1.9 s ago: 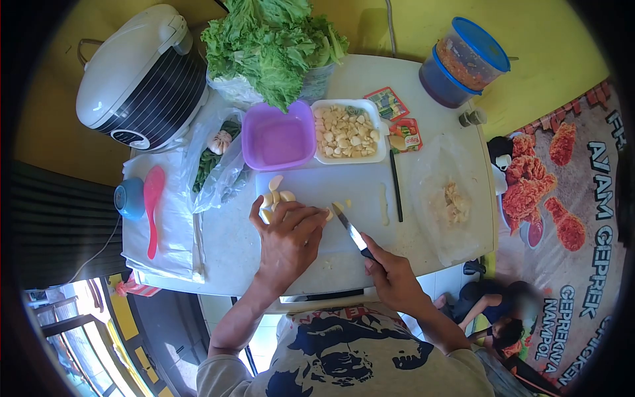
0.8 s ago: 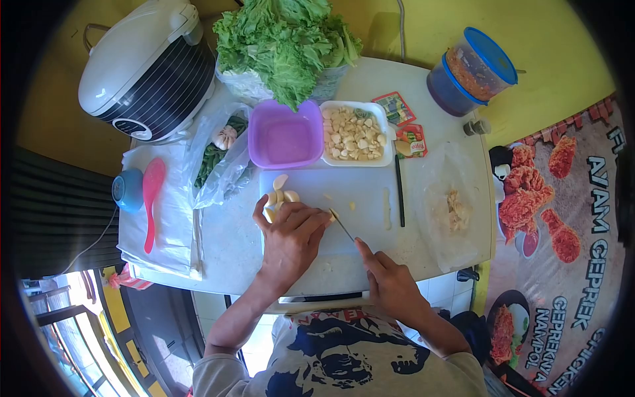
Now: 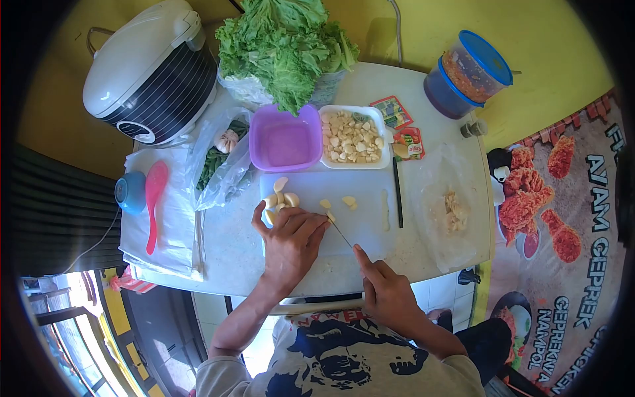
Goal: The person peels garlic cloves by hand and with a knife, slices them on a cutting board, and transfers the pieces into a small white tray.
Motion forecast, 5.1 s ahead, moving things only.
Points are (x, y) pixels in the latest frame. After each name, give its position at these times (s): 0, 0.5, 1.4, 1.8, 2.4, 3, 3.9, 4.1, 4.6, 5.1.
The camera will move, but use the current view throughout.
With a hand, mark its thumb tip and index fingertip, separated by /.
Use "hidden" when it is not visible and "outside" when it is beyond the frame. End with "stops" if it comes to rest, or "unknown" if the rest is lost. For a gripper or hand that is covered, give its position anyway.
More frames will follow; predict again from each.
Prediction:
small kitchen knife with black handle: (353, 248) (355, 246) (356, 246) (352, 249) (351, 250) (359, 246) (346, 243) (348, 243) (345, 242) (364, 228)
right hand: (366, 282)/(357, 246) (368, 280)/(359, 243) (364, 276)/(360, 242) (362, 281)/(355, 246) (364, 284)/(355, 247) (369, 277)/(363, 242) (356, 275)/(351, 240) (362, 270)/(355, 236) (359, 269)/(351, 238) (372, 256)/(369, 227)

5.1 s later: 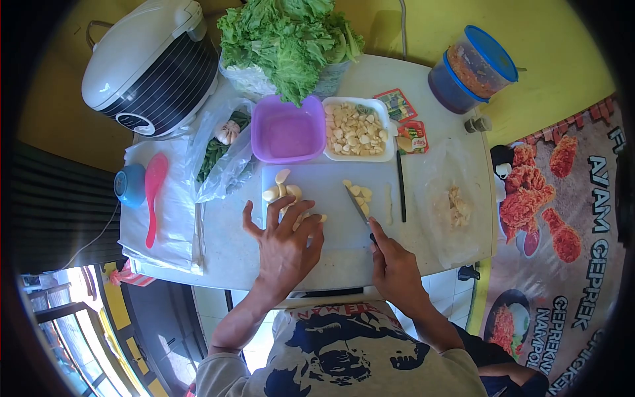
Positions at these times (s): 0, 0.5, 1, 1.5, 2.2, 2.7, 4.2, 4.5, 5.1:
small kitchen knife with black handle: (367, 221) (357, 235) (354, 241) (354, 236) (355, 239) (353, 237) (351, 235) (363, 231) (353, 239)
left hand: (316, 229)/(317, 223) (324, 221)/(323, 216) stops
right hand: (375, 251)/(372, 220) (370, 270)/(363, 234) (367, 276)/(358, 240) (369, 272)/(358, 236) (370, 274)/(358, 239) (369, 271)/(357, 236) (369, 270)/(356, 235) (378, 261)/(371, 229) (369, 274)/(359, 239)

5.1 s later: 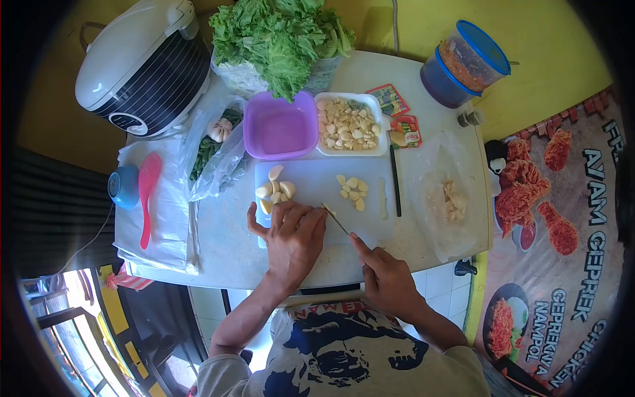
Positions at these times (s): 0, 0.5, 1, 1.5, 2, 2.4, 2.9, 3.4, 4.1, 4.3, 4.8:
small kitchen knife with black handle: (348, 234) (344, 234) (356, 229) (353, 226) (369, 247) (366, 227) (353, 244) (348, 242) (362, 224) (351, 236) (346, 233)
peeled garlic clove: hidden hidden hidden (307, 228) (317, 222) (318, 222) (323, 216) stops
right hand: (365, 269)/(354, 234) (360, 269)/(348, 233) (371, 263)/(363, 226) (367, 255)/(357, 222) (385, 265)/(373, 242) (380, 251)/(371, 226) (370, 272)/(358, 245) (362, 275)/(351, 241) (376, 259)/(368, 225) (369, 268)/(359, 234) (367, 268)/(353, 230)

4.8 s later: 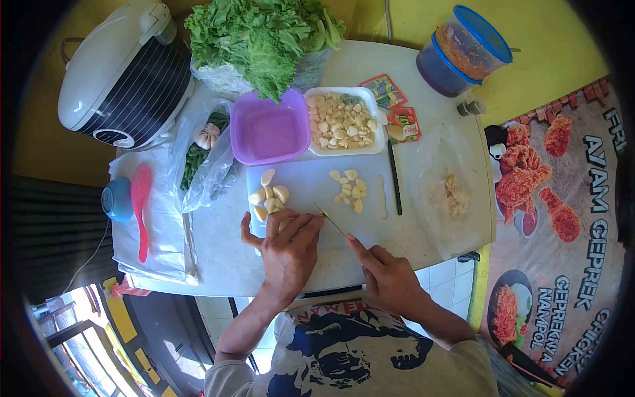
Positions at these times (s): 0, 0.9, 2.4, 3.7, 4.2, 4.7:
small kitchen knife with black handle: (345, 236) (365, 225) (354, 237) (353, 233) (348, 238) (357, 229)
left hand: (316, 229)/(320, 221) (313, 228)/(318, 223) (319, 224)/(318, 220) (315, 226)/(317, 222) (292, 238)/(290, 230) (301, 233)/(300, 226)
right hand: (368, 270)/(351, 234) (380, 257)/(372, 225) (373, 263)/(362, 234) (366, 261)/(355, 232) (366, 263)/(352, 236) (372, 255)/(362, 229)

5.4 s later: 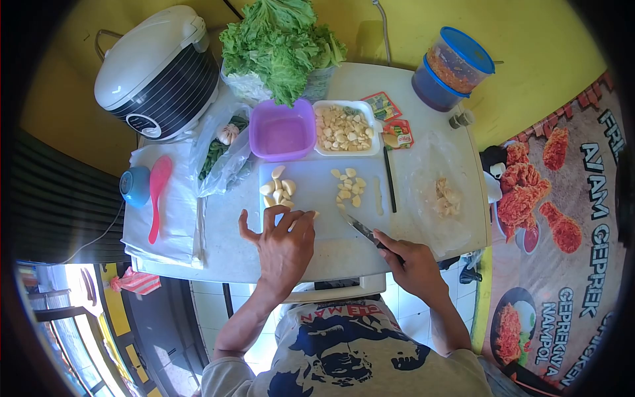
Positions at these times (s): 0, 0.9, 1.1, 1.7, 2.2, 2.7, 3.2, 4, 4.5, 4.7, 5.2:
small kitchen knife with black handle: (369, 234) (348, 242) (345, 239) (357, 226) (351, 238) stops
left hand: (308, 222)/(309, 217) (321, 224)/(317, 219) stops
right hand: (382, 255)/(376, 232) (362, 274)/(352, 241) (360, 272)/(348, 239) (374, 255)/(361, 227) (367, 267)/(354, 237) (369, 271)/(354, 238) (367, 266)/(351, 233) (368, 263)/(353, 237) (362, 265)/(346, 233) (365, 266)/(348, 235) (364, 265)/(351, 237)

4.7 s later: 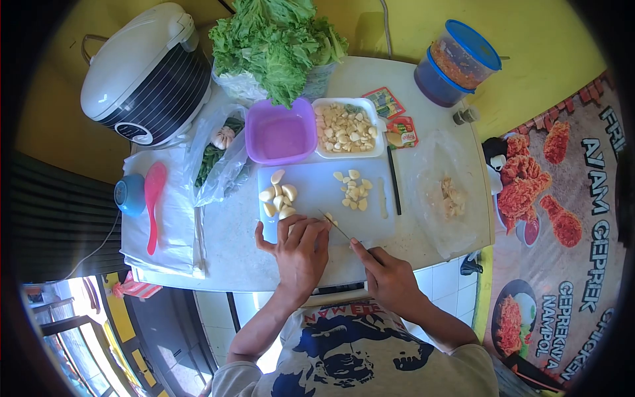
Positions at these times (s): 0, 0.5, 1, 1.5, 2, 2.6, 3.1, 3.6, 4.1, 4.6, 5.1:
small kitchen knife with black handle: (350, 240) (352, 243) (352, 242) (352, 243) (362, 234) (355, 227) (344, 240) (353, 239) stops
peeled garlic clove: hidden hidden hidden hidden hidden (295, 232) (315, 236) (325, 220) stops
left hand: (325, 229)/(325, 228) (325, 229)/(324, 227) (324, 230)/(324, 228) (323, 231)/(323, 228) (321, 229)/(323, 223) (290, 242)/(285, 229) (312, 243)/(307, 237) (325, 228)/(322, 219) stops
right hand: (370, 270)/(353, 241) (369, 270)/(355, 244) (369, 269)/(356, 243) (372, 271)/(356, 243) (381, 258)/(368, 233) (371, 252)/(360, 227) (363, 264)/(349, 237) (368, 269)/(358, 240) stops

